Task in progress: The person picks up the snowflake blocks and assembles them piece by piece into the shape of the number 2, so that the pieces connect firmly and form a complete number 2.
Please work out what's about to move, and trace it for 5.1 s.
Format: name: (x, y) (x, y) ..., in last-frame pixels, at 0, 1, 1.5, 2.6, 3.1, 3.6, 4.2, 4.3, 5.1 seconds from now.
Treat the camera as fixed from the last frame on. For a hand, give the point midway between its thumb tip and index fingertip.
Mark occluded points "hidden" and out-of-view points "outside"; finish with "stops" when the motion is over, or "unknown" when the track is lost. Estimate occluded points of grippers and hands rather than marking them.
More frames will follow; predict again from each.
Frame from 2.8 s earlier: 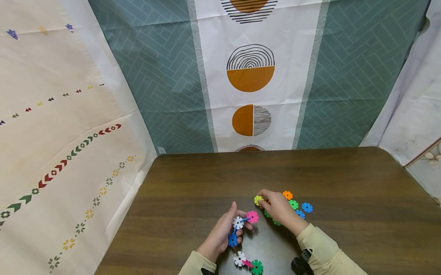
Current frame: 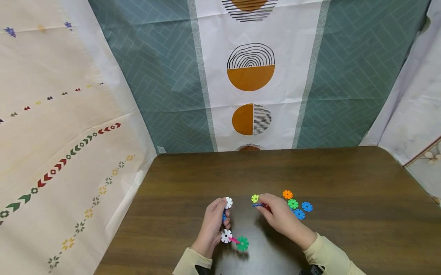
multicolored chain of snowflake blocks: hidden (241, 226) (236, 226) (235, 227) (236, 228) (236, 232) (231, 232) stops
joined pink and blue snowflake blocks: (261, 205) (254, 212) (251, 219) (255, 218) (256, 213) (252, 212) (249, 209) (249, 209) (245, 208)
right hand: (253, 211) (246, 214) (246, 216) (249, 217) (253, 208) (251, 210) (253, 199) (254, 200) (256, 208)

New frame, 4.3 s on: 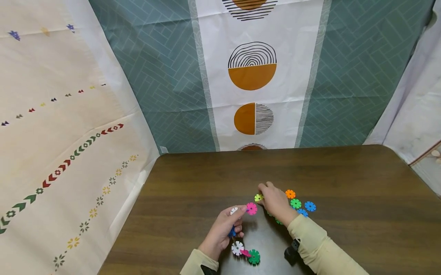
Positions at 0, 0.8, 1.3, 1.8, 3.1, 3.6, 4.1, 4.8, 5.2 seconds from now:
yellow snowflake block: (258, 198) (258, 204) (258, 205) (263, 206) (259, 209) (260, 211) (260, 212) (257, 214) (256, 213)
light green snowflake block: hidden hidden hidden (272, 213) (270, 207) (269, 208) (267, 209) (264, 212) (262, 212)
left hand: (245, 210) (241, 210) (243, 211) (247, 212) (240, 214) (242, 214) (246, 215) (257, 217) (256, 217)
right hand: (256, 200) (258, 207) (258, 209) (263, 208) (268, 210) (266, 208) (264, 210) (264, 212) (279, 221)

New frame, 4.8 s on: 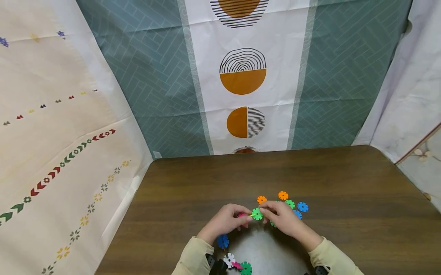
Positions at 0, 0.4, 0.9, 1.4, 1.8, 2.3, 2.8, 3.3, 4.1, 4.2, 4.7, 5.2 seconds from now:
light green snowflake block: (274, 223) (275, 221) (269, 215) (266, 213) (265, 212) (264, 212) (264, 213) (262, 214) (262, 216) (262, 218) (262, 211) (264, 210)
right hand: (257, 213) (273, 223) (268, 216) (265, 216) (262, 215) (262, 216) (261, 216) (260, 218) (260, 219) (259, 220) (260, 214) (262, 214)

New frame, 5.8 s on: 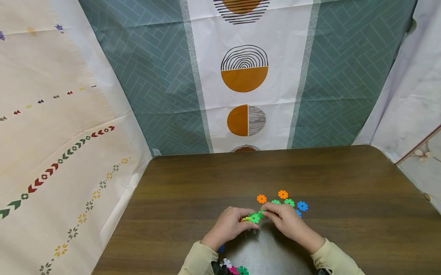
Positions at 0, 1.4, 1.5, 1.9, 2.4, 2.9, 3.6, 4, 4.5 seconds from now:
orange snowflake block: (262, 199) (262, 199) (262, 199) (262, 199) (264, 204) (266, 208) (268, 211) (267, 213) (266, 213)
right hand: (259, 215) (259, 215) (259, 210) (259, 200) (262, 206) (264, 208) (265, 209) (264, 212) (263, 214)

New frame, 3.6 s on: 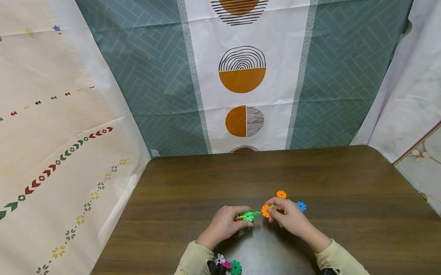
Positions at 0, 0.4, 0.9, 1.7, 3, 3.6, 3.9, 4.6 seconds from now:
orange snowflake block: (267, 211) (266, 213) (264, 214) (263, 212) (262, 212) (263, 215) (264, 215) (266, 220)
right hand: (263, 209) (262, 212) (261, 214) (285, 202) (299, 209) (300, 211) (296, 209) (295, 208)

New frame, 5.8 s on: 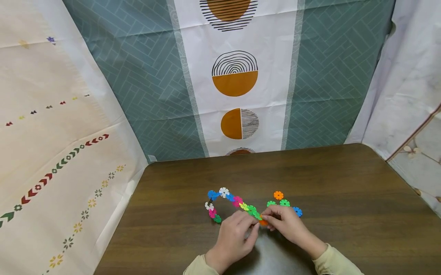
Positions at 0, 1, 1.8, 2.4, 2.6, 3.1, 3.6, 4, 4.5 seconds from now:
multicolored chain of snowflake blocks: (231, 198) (228, 190) (226, 189) (232, 192) stops
light green snowflake block: (258, 216) (250, 216) stops
orange snowflake block: (263, 222) (255, 219) stops
blue snowflake block: hidden hidden (280, 222) (261, 216) (260, 217) (259, 219) (256, 220) (257, 220) (256, 216)
left hand: (256, 227) (251, 220) stops
right hand: (260, 220) (263, 218) (277, 221) (259, 215) (257, 216) (253, 216) (253, 217) (254, 217) (255, 213)

